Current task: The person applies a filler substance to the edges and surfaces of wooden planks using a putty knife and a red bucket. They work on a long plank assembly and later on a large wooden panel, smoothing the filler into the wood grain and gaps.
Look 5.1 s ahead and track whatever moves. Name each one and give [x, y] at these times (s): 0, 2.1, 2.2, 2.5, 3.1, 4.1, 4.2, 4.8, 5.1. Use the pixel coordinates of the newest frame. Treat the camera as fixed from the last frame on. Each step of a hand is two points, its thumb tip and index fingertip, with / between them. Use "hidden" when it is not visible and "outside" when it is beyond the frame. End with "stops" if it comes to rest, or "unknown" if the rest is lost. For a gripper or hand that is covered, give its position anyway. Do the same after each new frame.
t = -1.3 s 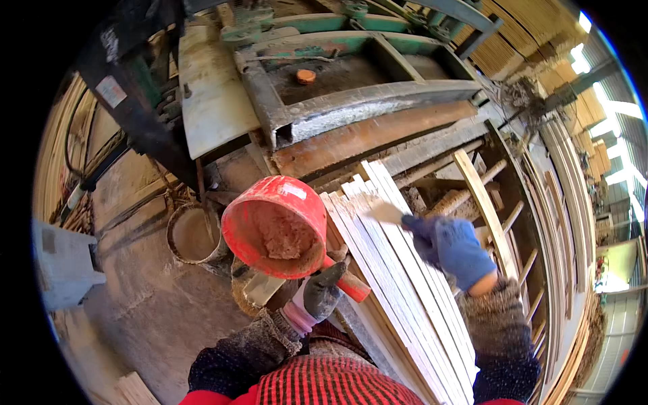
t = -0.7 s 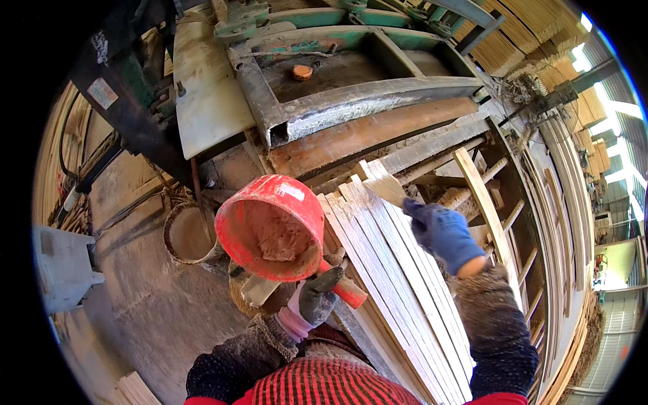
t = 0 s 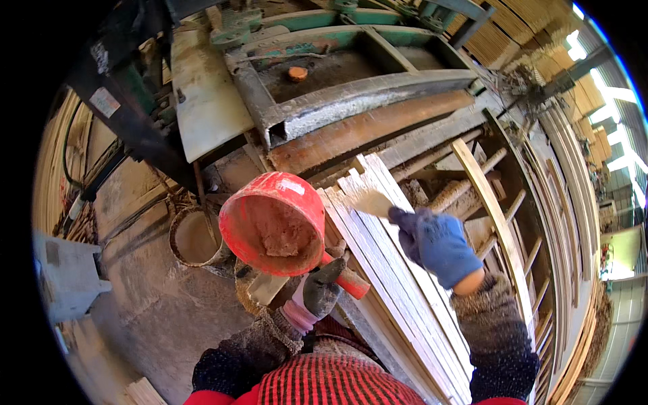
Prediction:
red plastic bucket with handle: [272, 225] outside outside outside outside outside outside stops
putty knife: [379, 206] outside outside outside outside outside outside stops
left hand: [337, 283]/[343, 263] outside outside outside outside outside outside outside outside
right hand: [404, 231]/[402, 216] outside outside outside outside outside outside outside outside

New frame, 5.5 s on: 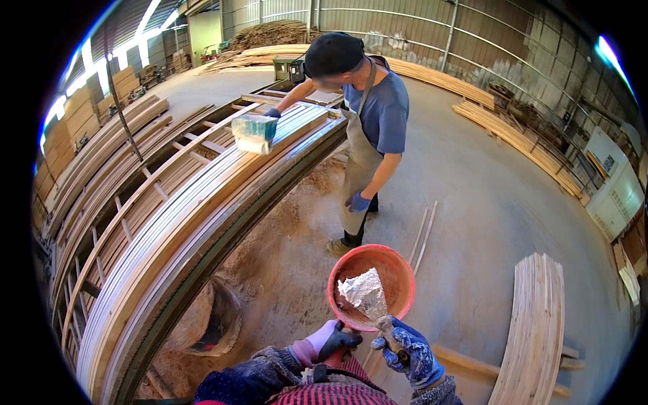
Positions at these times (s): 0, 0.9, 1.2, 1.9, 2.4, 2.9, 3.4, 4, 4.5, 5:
red plastic bucket with handle: [371, 287] [459, 171] [452, 150] [426, 118] [401, 114] [357, 114] [331, 128] [326, 133] [322, 131] [318, 134]
putty knife: [370, 298] [463, 171] [455, 147] [428, 112] [408, 100] [368, 95] [337, 89] [334, 102] [332, 107] [340, 103]
left hand: [362, 337]/[362, 332] [465, 193]/[462, 196] [461, 170]/[460, 173] [435, 130]/[433, 132] [421, 121]/[418, 125] [380, 117]/[378, 120] [334, 123]/[326, 127] stops
right hand: [403, 327]/[385, 321] [482, 180]/[472, 183] [471, 153]/[464, 158] [441, 117]/[436, 118] [421, 99]/[415, 103] [385, 98]/[380, 96] [351, 86]/[344, 89] [342, 92]/[335, 96] [342, 95]/[339, 97] [347, 95]/[342, 98]

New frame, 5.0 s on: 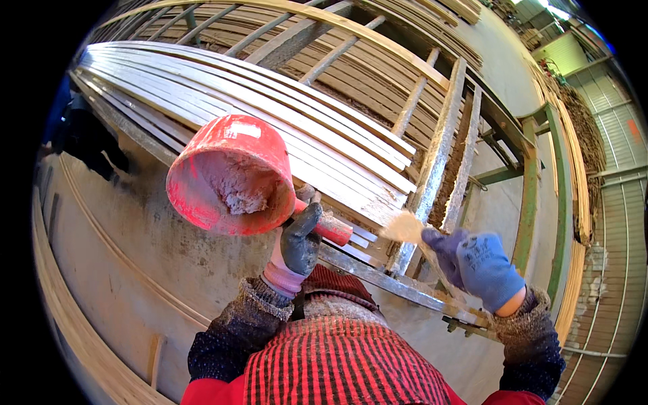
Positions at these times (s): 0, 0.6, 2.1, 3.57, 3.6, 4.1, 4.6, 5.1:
red plastic bucket with handle: [232, 176] [230, 174] [385, 74] [375, 60] [372, 59] [374, 59] [364, 55] [292, 52]
putty knife: [407, 229] [416, 219] [401, 173] [424, 211] [426, 210] [410, 194] [439, 192] [414, 233]
left hand: [311, 209]/[309, 189] [308, 210]/[307, 189] [351, 115]/[352, 112] [350, 109]/[350, 101] [350, 108]/[350, 100] [351, 107]/[352, 99] [347, 104]/[348, 97] [296, 123]/[297, 111]
right hand: [439, 249]/[429, 232] [449, 231]/[446, 221] [438, 208]/[430, 192] [455, 241]/[443, 220] [456, 242]/[444, 220] [444, 233]/[436, 214] [474, 221]/[460, 198] [452, 252]/[437, 235]

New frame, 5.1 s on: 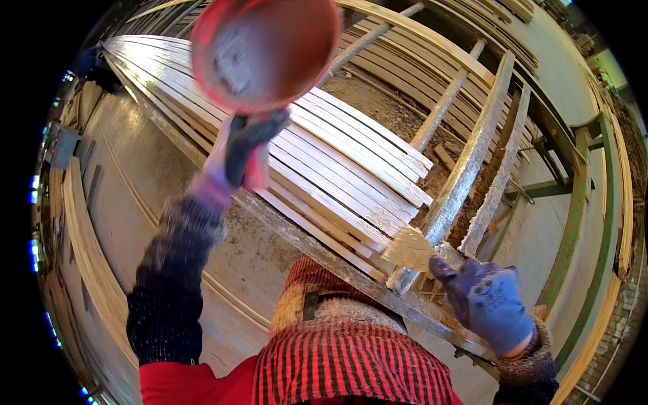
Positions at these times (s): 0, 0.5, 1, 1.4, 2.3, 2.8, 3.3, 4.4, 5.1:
red plastic bucket with handle: [265, 49] [143, 200] [114, 186] [112, 174] hidden hidden hidden [175, 74] [175, 74]
putty knife: [413, 251] [240, 190] [99, 195] [129, 189] hidden hidden hidden hidden hidden
bundle of long wooden planks: [339, 124] [339, 124] [339, 124] [339, 124] [339, 124] [185, 43] [221, 61] [239, 11] [243, 14]
left hand: [273, 123]/[283, 109] [191, 251]/[191, 237] [140, 211]/[145, 208] [137, 195]/[139, 198] [150, 169]/[154, 169] [133, 148]/[144, 139] [145, 51]/[158, 55] [215, 29]/[221, 36] [224, 32]/[226, 38]
right hand: [454, 282]/[441, 257] [320, 244]/[286, 210] [111, 192]/[105, 180] [119, 111]/[119, 105] [145, 75]/[143, 70] [192, 55]/[193, 50] [372, 70]/[367, 71] [294, 36]/[301, 18] [325, 25]/[337, 8]

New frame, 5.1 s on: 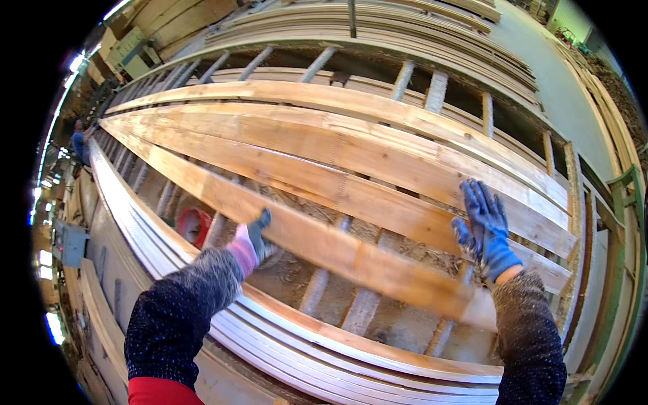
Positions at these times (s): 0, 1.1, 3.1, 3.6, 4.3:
bundle of long wooden planks: [304, 187] [241, 199] [340, 105] stops
bundle of long wooden planks: [263, 319] [263, 319] [205, 292] [233, 226] [222, 200]
left hand: [268, 206]/[268, 205] [272, 219]/[271, 223] [170, 314]/[174, 304] [185, 252]/[196, 235] [263, 232]/[271, 222]
right hand: [457, 218]/[467, 181] [444, 227]/[448, 190] [454, 322]/[452, 326] [522, 223]/[514, 227] [492, 283]/[484, 266]

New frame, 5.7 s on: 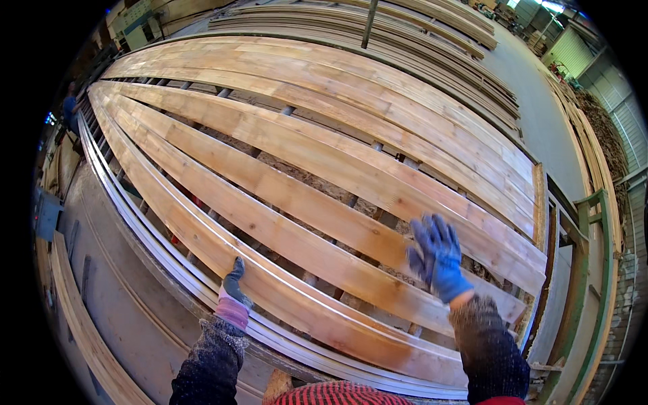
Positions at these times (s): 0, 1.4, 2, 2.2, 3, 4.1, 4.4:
bundle of long wooden planks: [289, 218] [366, 230] [324, 223] [315, 216] [248, 216] [210, 201] [224, 203]
left hand: [239, 258]/[246, 258] [227, 260]/[243, 259] [250, 227]/[256, 228] [247, 237]/[255, 235] [224, 234]/[231, 236] [268, 253]/[273, 254] [242, 264]/[251, 258]
right hand: [412, 247]/[421, 220] [433, 198]/[446, 182] [441, 350]/[418, 356] [445, 359]/[432, 357] [427, 344]/[405, 352] [387, 328]/[389, 304] [392, 324]/[396, 298]

